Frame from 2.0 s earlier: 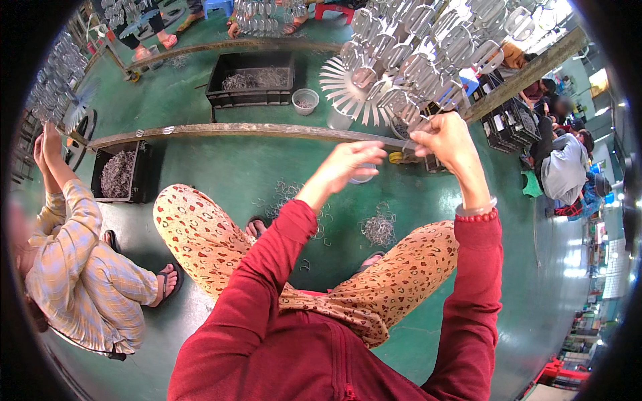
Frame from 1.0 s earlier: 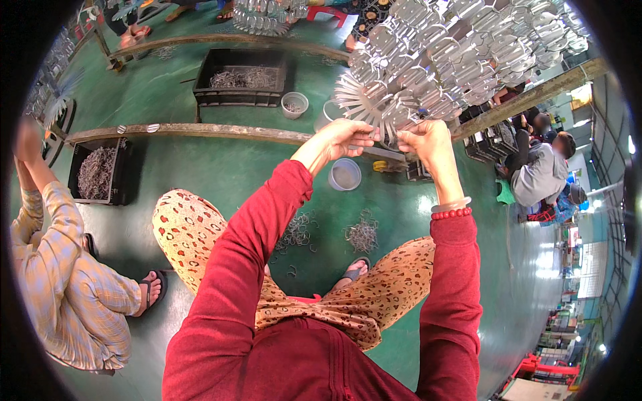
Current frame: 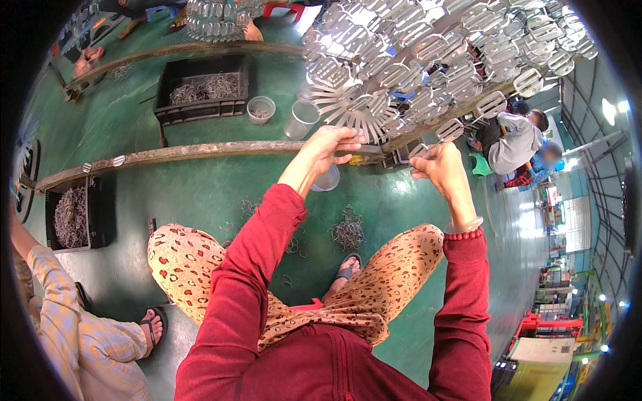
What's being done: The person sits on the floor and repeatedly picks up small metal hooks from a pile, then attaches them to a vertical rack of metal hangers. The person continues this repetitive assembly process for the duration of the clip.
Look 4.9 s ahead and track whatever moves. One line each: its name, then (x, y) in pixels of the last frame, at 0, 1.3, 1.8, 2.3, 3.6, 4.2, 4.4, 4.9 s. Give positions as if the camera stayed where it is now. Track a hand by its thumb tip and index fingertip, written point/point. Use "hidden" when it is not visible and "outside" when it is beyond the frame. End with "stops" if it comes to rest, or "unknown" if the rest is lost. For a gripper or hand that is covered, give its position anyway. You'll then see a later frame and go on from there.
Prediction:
hanging metal rack of buckles: (411, 55) (414, 78) (434, 58) (441, 72) stops
chain of silver buckles: (450, 129) (419, 120) (422, 121) (416, 114) hidden hidden hidden hidden
left hand: (355, 131)/(361, 134) (367, 147)/(372, 148) (363, 141)/(367, 145) (366, 170)/(363, 170) (497, 85)/(492, 72) (495, 74)/(482, 61) (491, 83)/(477, 73) (470, 175)/(458, 171)
right hand: (412, 160)/(416, 163) (398, 146)/(398, 148) (395, 149)/(398, 154) (393, 142)/(394, 145) (382, 150)/(389, 152) (438, 161)/(445, 147) (454, 159)/(454, 145) (454, 193)/(451, 191)

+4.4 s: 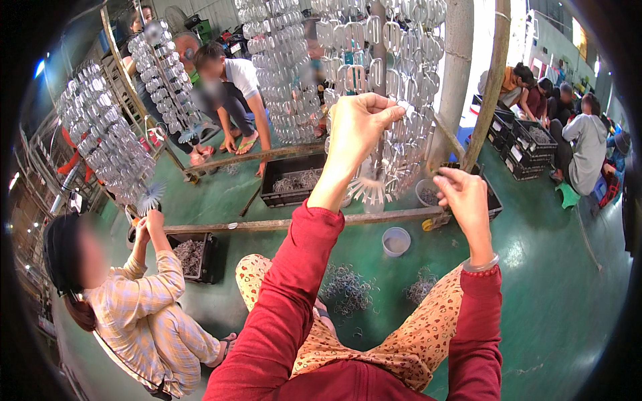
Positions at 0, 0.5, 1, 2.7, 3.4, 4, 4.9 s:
chain of silver buckles: hidden (405, 223) (434, 230) (427, 122) (435, 123) (417, 151) (419, 164)
left hand: (400, 110)/(395, 110) (442, 185)/(435, 187) (381, 305)/(381, 301) (401, 256)/(399, 255) (415, 208)/(407, 194) (414, 194)/(410, 185) (399, 204)/(398, 198)
right hand: (437, 180)/(442, 171) (438, 207)/(437, 207) (469, 239)/(471, 234) (438, 125)/(440, 119) (447, 123)/(449, 120) (446, 123)/(448, 120) (444, 138)/(445, 137)

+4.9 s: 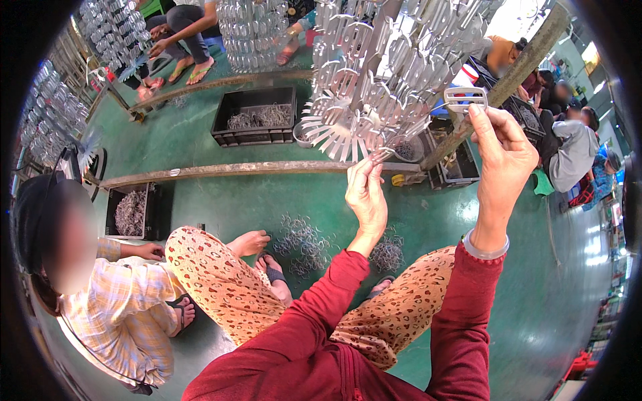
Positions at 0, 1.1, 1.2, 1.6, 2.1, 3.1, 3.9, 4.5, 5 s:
chain of silver buckles: (421, 125) (443, 164) (442, 174) (439, 182) (437, 185) (460, 234) hidden hidden (465, 250)
left hand: (378, 167)/(377, 159) (372, 179)/(370, 171) (378, 192)/(378, 185) (404, 218)/(403, 212) (409, 216)/(408, 209) (345, 273)/(342, 270) (370, 229)/(367, 227) (374, 228)/(371, 225) (369, 222)/(370, 220)
right hand: (476, 108)/(476, 106) (487, 148)/(489, 142) (484, 157)/(485, 151) (483, 171)/(485, 165) (485, 176)/(488, 169) (503, 247)/(507, 239) unknown

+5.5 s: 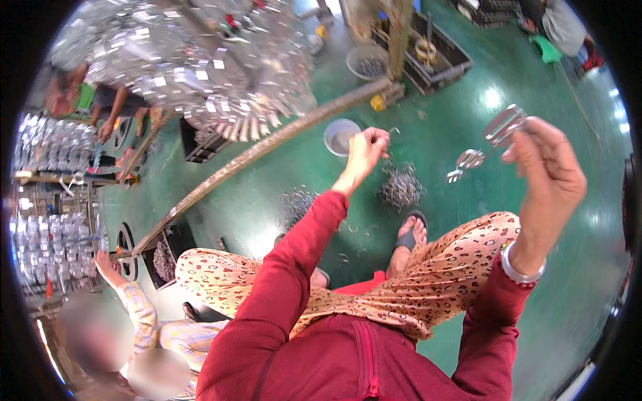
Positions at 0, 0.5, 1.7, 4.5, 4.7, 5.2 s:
chain of silver buckles: (470, 159) (347, 105) (81, 92) hidden (350, 83) (315, 21)
small wire hook: (393, 131) (326, 98) hidden hidden hidden hidden
left hand: (382, 140)/(383, 139) (328, 144)/(308, 125) (33, 148)/(44, 120) (246, 156)/(246, 163) (322, 186)/(320, 186) (384, 234)/(382, 230)
right hand: (518, 145)/(527, 127) (362, 128)/(357, 110) unknown

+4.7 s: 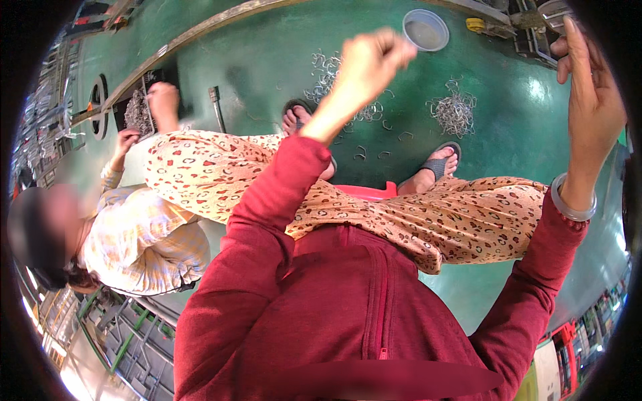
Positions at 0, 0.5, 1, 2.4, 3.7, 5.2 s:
small wire hook: hidden hidden (424, 87) outside outside hidden
left hand: (415, 54)/(405, 52) (408, 132)/(407, 128) (412, 100)/(418, 87) outside outside outside

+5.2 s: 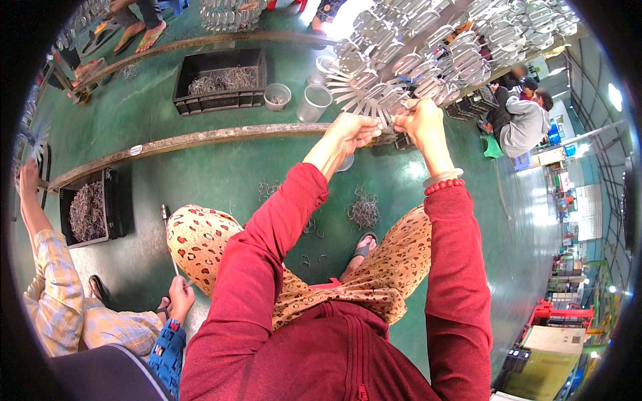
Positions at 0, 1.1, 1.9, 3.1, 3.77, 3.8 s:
hanging metal rack of buckles: (416, 55) (416, 37) (412, 12) (400, 27) stops
chain of silver buckles: (421, 94) (411, 103) (419, 96) (402, 104) (422, 90) (422, 89)
left hand: (375, 121)/(378, 123) (371, 121)/(373, 122) (361, 119)/(363, 119) stops
right hand: (397, 118)/(403, 112) (403, 128)/(405, 111) (413, 116)/(416, 115) (407, 113)/(404, 110) (433, 99)/(431, 97) (433, 99)/(431, 97)

